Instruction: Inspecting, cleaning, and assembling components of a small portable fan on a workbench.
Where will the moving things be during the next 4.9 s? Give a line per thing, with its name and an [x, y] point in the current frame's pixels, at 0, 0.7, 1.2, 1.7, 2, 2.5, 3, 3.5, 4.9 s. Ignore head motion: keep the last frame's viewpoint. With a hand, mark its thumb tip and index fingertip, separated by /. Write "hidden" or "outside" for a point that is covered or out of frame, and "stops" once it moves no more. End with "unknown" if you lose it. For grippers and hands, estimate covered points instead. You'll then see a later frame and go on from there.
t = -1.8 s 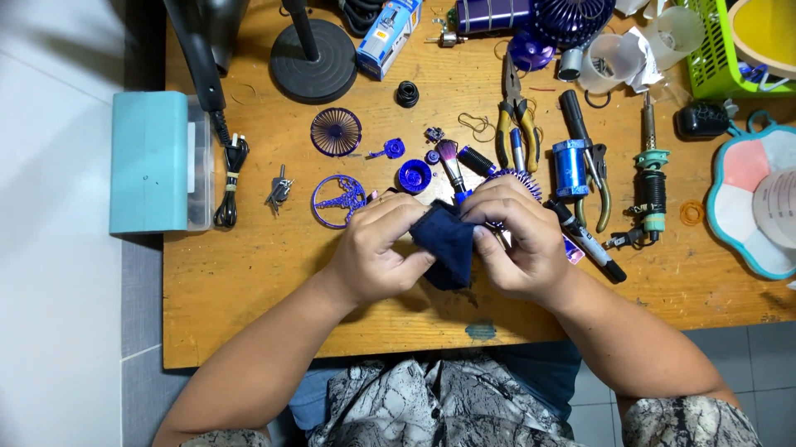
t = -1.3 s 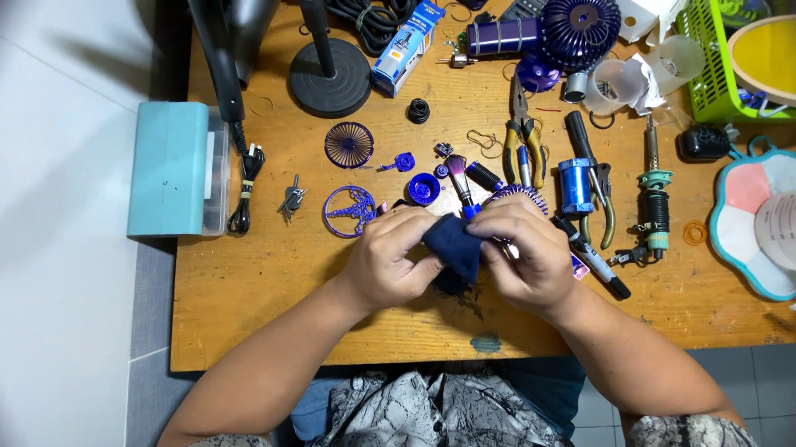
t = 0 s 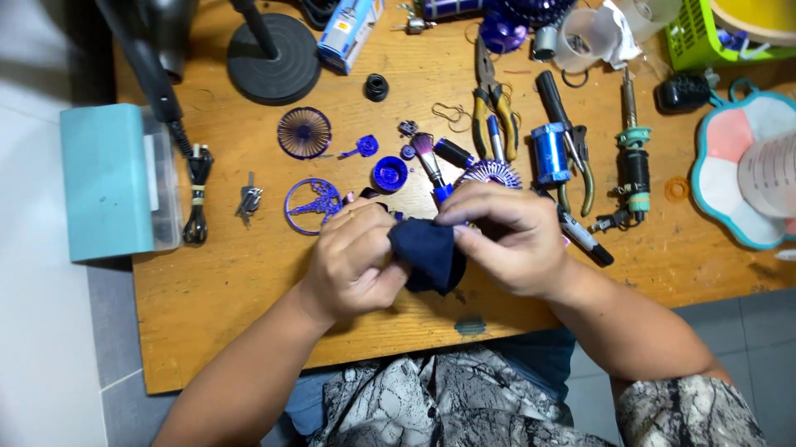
navy blue cloth: [427, 255] [553, 114] stops
small copper-wound motor rotor: hidden [412, 205] [465, 178] [472, 178] [458, 189] [442, 205] [438, 205] [432, 205] [460, 164]
small dark blue motor housing with metal band: hidden hidden [393, 219] [407, 212] [399, 190] [408, 196] [418, 200] [421, 202] [393, 184]
left hand: [407, 242]/[398, 253] [399, 208]/[404, 205] [396, 234]/[401, 196] [405, 226]/[407, 203] [405, 210]/[400, 173] [409, 215]/[403, 175] [414, 212]/[416, 179] [416, 212]/[420, 180] [386, 201]/[393, 169]
right hand: [450, 227]/[442, 223] [454, 195]/[451, 151] [463, 188]/[458, 159] [470, 182]/[462, 159] [463, 205]/[475, 186] [452, 213]/[450, 202] [447, 209]/[448, 202] [440, 209]/[441, 204] [477, 174]/[481, 160]

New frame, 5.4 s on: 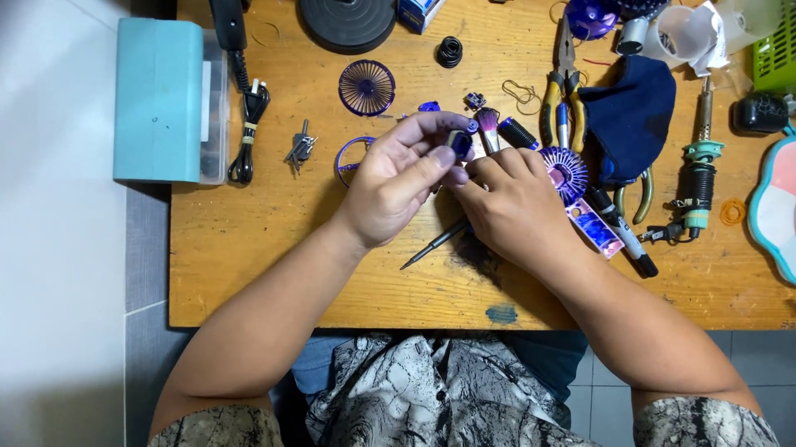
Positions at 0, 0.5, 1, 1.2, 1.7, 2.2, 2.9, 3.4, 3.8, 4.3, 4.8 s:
small dark blue motor housing with metal band: [460, 144] [485, 169] [487, 175] [487, 175] [488, 175] [494, 186] [493, 192] [493, 198] [487, 183] [493, 195] [468, 162]
left hand: [450, 153]/[464, 122] [479, 175]/[488, 146] [481, 182]/[489, 153] [485, 184]/[493, 155] [479, 184]/[489, 159] [485, 192]/[496, 169] [485, 197]/[500, 175] [485, 201]/[501, 182] [482, 190]/[492, 165] [483, 196]/[504, 179] [461, 168]/[478, 144]
right hand: [459, 180]/[465, 183] [495, 185]/[494, 167] [494, 184]/[489, 175] [494, 190]/[493, 178] [494, 185]/[491, 177] [494, 199]/[493, 189] [492, 207]/[497, 202] [493, 212]/[499, 209] [493, 192]/[491, 184] [487, 207]/[496, 202] [527, 182]/[528, 174]

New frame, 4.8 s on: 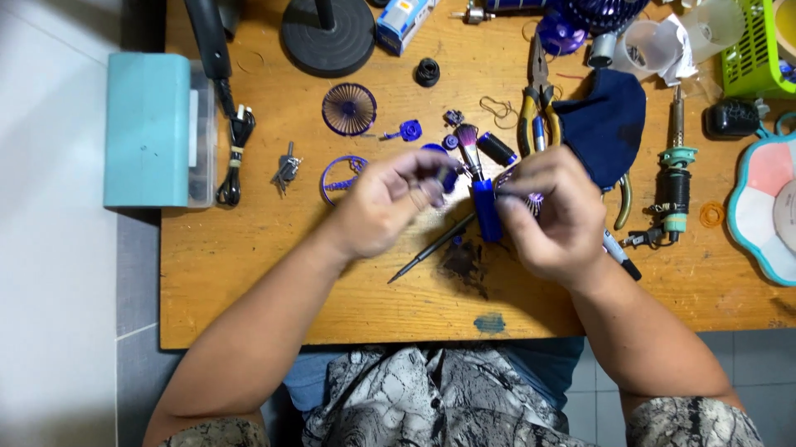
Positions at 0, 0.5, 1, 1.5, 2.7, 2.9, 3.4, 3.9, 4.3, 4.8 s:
small dark blue motor housing with metal band: [446, 178] [420, 152] [453, 189] [459, 204] [456, 212] [461, 216] [457, 200] [455, 218] [455, 222] [448, 208]
left hand: [440, 184]/[455, 160] [409, 150]/[429, 136] [443, 178]/[457, 193] [457, 192]/[466, 198] [455, 209]/[466, 214] [458, 211]/[466, 218] [459, 212]/[471, 205] [453, 227]/[465, 224] [453, 231]/[466, 229] [450, 218]/[463, 215]
right hand: [502, 196]/[503, 188] [445, 197]/[449, 200] [463, 210]/[460, 201] [469, 201]/[463, 202] [455, 222]/[460, 217] [458, 228]/[464, 221] [457, 208]/[458, 203] [455, 232]/[463, 225] [460, 235]/[462, 229] [457, 219]/[451, 211]

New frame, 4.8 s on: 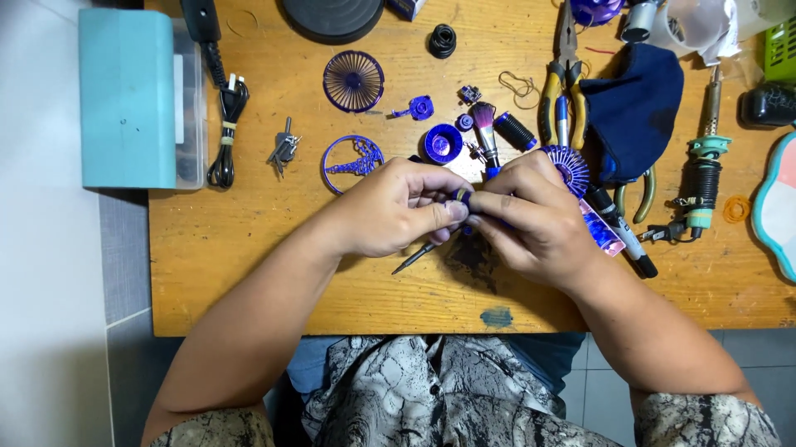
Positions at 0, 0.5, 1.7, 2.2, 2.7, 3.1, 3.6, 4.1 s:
small dark blue motor housing with metal band: [463, 199] [466, 214] [414, 120] [433, 148] [429, 140] [438, 143] [437, 142] [459, 173]
makeup brush with blue handle: [493, 168] [493, 168] [493, 168] [499, 170] [510, 165] [513, 161] [518, 154] [518, 154]
small purple circuit board: [469, 93] [469, 93] [469, 93] [472, 93] [513, 73] stops
black cylindrical battery with blue ends: [515, 132] [515, 132] [515, 132] [512, 123] hidden hidden hidden [539, 118]
left hand: [464, 210]/[478, 207] [466, 227]/[480, 220] [425, 139]/[422, 114] [438, 163]/[440, 135] [433, 154]/[435, 130] [427, 157]/[441, 128] [443, 161]/[435, 125] [465, 183]/[476, 153]
right hand: [472, 212]/[466, 203] [474, 228]/[477, 224] [462, 189]/[472, 176] [487, 166]/[491, 155] [481, 149]/[478, 130] [465, 140]/[467, 136] [485, 152]/[498, 143] [523, 175]/[518, 172]

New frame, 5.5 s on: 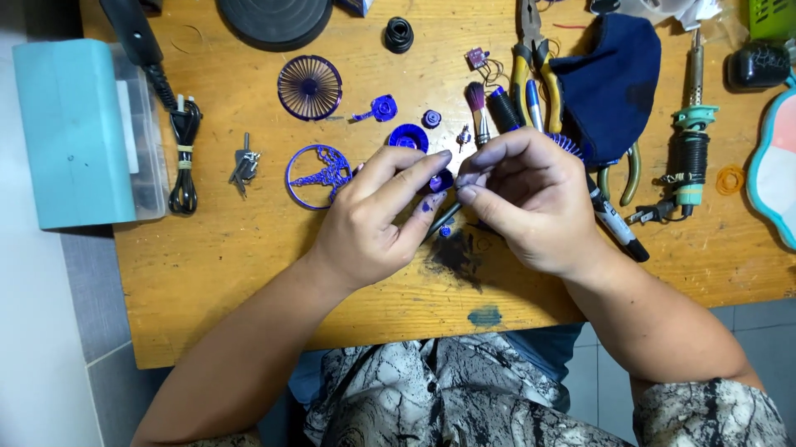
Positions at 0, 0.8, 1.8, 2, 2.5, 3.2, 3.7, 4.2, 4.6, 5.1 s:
small dark blue motor housing with metal band: [439, 181] [449, 193] [420, 160] [424, 164] [429, 173] [420, 171] [391, 140] [391, 129] [400, 148] [427, 172]
dark gray precision screwdriver: [443, 219] [443, 219] [443, 219] [443, 219] [443, 219] [443, 219] [418, 242] [480, 185] [434, 248] [552, 202]
left hand: [430, 196]/[442, 154] [424, 198]/[452, 168] [425, 180]/[427, 145] [426, 183]/[429, 143] [426, 188]/[435, 154] [420, 187]/[428, 154] [390, 149]/[396, 119] [388, 146]/[391, 111] [397, 159]/[409, 125] [413, 186]/[432, 150]
right hand: [464, 192]/[476, 164] [459, 196]/[470, 168] [509, 155]/[531, 117] [501, 167]/[518, 132] [509, 157]/[523, 139] [504, 147]/[510, 130] [457, 221]/[442, 200] [512, 178]/[511, 163] [431, 266]/[426, 236] [519, 204]/[513, 180]

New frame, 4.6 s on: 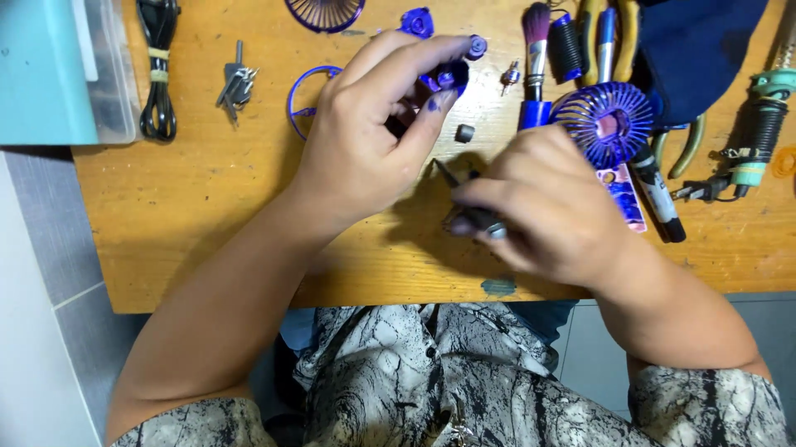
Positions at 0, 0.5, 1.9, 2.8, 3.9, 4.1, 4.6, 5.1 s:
small dark blue motor housing with metal band: [448, 77] [473, 114] [481, 125] stops
dark gray precision screwdriver: [473, 209] [643, 166] [624, 163] [615, 211] [611, 204] [610, 206] [614, 199] [604, 212]
left hand: [441, 92]/[465, 45] [452, 130]/[485, 85] [468, 141]/[496, 94] [473, 139]/[488, 98] [475, 136]/[491, 98] [469, 137]/[493, 100] [472, 135]/[491, 105] [477, 137]/[491, 108]
right hand: [469, 230]/[463, 193] [601, 165]/[591, 133] [571, 159]/[567, 131] [591, 208]/[582, 179] [585, 200]/[571, 169] [584, 200]/[568, 167] [571, 176]/[571, 158] [568, 195]/[572, 169]

